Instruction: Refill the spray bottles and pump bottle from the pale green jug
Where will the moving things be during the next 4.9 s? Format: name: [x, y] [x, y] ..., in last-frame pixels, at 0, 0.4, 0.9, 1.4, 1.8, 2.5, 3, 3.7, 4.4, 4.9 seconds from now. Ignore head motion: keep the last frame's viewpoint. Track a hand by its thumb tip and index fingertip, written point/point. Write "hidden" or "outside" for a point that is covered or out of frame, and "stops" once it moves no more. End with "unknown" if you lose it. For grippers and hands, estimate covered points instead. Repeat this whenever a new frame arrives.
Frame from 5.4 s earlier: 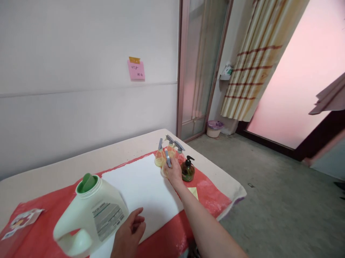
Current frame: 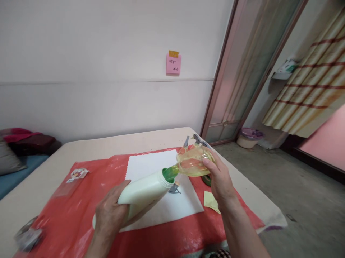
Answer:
pale green jug: [141, 195] [142, 195] [142, 196] [139, 196] [135, 196] [139, 175] stops
clear yellow spray bottle: hidden [193, 161] [191, 160] [186, 162] [183, 162] [182, 155] [174, 166] [136, 191] [149, 198] [156, 202]
grey spray head with peach trigger: [175, 189] [175, 189] [175, 189] [175, 189] [175, 189] [175, 189] [175, 189] [175, 189] [170, 187] [203, 154]
left hand: [120, 197]/[128, 182] [121, 196]/[127, 183] [120, 197]/[127, 183] [120, 197]/[126, 184] [117, 199]/[122, 186] [127, 179]/[123, 172] [129, 183]/[116, 171] [138, 199]/[121, 183] unknown

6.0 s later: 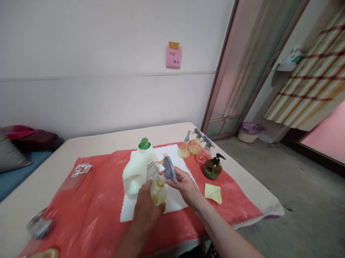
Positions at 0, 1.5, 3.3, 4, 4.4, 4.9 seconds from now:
clear yellow spray bottle: [158, 192] hidden [130, 150] stops
dark green pump bottle: [212, 169] [212, 169] hidden [172, 182] [176, 197] [170, 189]
black pump head with tube: [218, 158] [218, 158] hidden [185, 161] [182, 165] [184, 161]
right hand: [166, 181]/[163, 174] [172, 169]/[171, 162] unknown

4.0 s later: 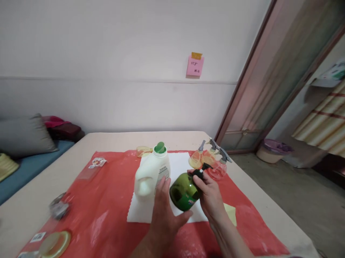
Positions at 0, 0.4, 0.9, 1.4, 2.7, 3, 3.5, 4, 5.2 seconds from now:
dark green pump bottle: [184, 191] [189, 207] [183, 197] [176, 201] [138, 151] [139, 148] [143, 144] [150, 138] [142, 171]
black pump head with tube: [201, 171] [201, 175] [203, 171] [227, 170] [212, 167] [212, 167] [212, 167] [214, 168] [208, 169]
left hand: [185, 207]/[168, 181] [192, 221]/[185, 189] [183, 215]/[165, 181] [163, 189]/[183, 203] [134, 145]/[131, 148] [139, 140]/[133, 144] [145, 135]/[134, 136] [159, 134]/[149, 129] [140, 180]/[139, 166]
right hand: [193, 175]/[190, 171] [196, 185]/[189, 180] [197, 175]/[191, 172] [225, 172]/[214, 167] [204, 169]/[201, 167] [204, 169]/[201, 165] [204, 169]/[201, 166] [205, 169]/[206, 168] [202, 170]/[204, 171]

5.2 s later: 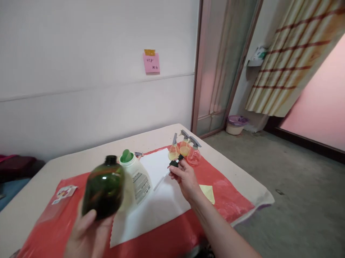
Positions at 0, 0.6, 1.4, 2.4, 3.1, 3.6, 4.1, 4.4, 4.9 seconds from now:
dark green pump bottle: [105, 191] [143, 202] [147, 207] [107, 179] stops
black pump head with tube: [175, 163] [184, 158] [150, 193] [103, 169] stops
clear pink spray bottle: [194, 157] [194, 157] [194, 157] [194, 157] [192, 157] [183, 171] [148, 208] [148, 210] [150, 206]
grey spray head with mint trigger: [195, 143] [195, 143] [195, 143] [195, 143] [194, 143] [193, 144] [145, 165] [146, 164] [158, 156]
left hand: [99, 204]/[102, 185] [145, 223]/[136, 191] [155, 220]/[137, 194] [110, 180]/[97, 179] [127, 206]/[129, 199] [150, 211]/[150, 201] [154, 219]/[146, 193] [119, 214]/[156, 196] [128, 204]/[148, 196]
right hand: [169, 166]/[174, 166] [179, 161]/[181, 155] [141, 203]/[146, 188] [163, 167]/[164, 168] [194, 145]/[197, 144] [190, 148]/[192, 149] [150, 177]/[148, 171] [150, 174]/[149, 169] [162, 162]/[162, 158]

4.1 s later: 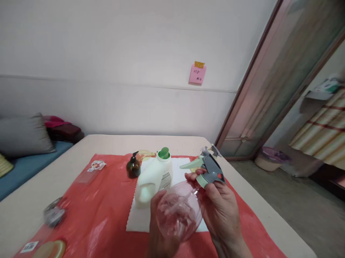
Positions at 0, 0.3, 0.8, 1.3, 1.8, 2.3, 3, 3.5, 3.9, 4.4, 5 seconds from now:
clear pink spray bottle: [180, 210] [181, 212] [179, 209] [151, 188] [141, 168] [141, 160] [152, 147] [162, 139] [162, 141] [143, 170] [169, 198]
grey spray head with mint trigger: [209, 170] [208, 169] [221, 166] [263, 166] [236, 164] [243, 166] [246, 166] [248, 166] [243, 165] [231, 162] [247, 163]
left hand: [189, 225]/[177, 195] [157, 204]/[187, 202] [167, 198]/[180, 198] [141, 185]/[149, 186] [138, 164]/[130, 163] [142, 151]/[130, 150] [157, 136]/[143, 136] [167, 133]/[160, 123] [166, 136]/[156, 124] [136, 174]/[136, 170] [168, 215]/[156, 182]
right hand: [209, 182]/[201, 175] [207, 179]/[200, 174] [221, 173]/[214, 168] [251, 166]/[248, 165] [228, 166]/[226, 167] [232, 167]/[230, 168] [234, 167]/[231, 168] [236, 168]/[233, 169] [232, 168]/[230, 170] [224, 166]/[222, 166] [238, 166]/[235, 164]

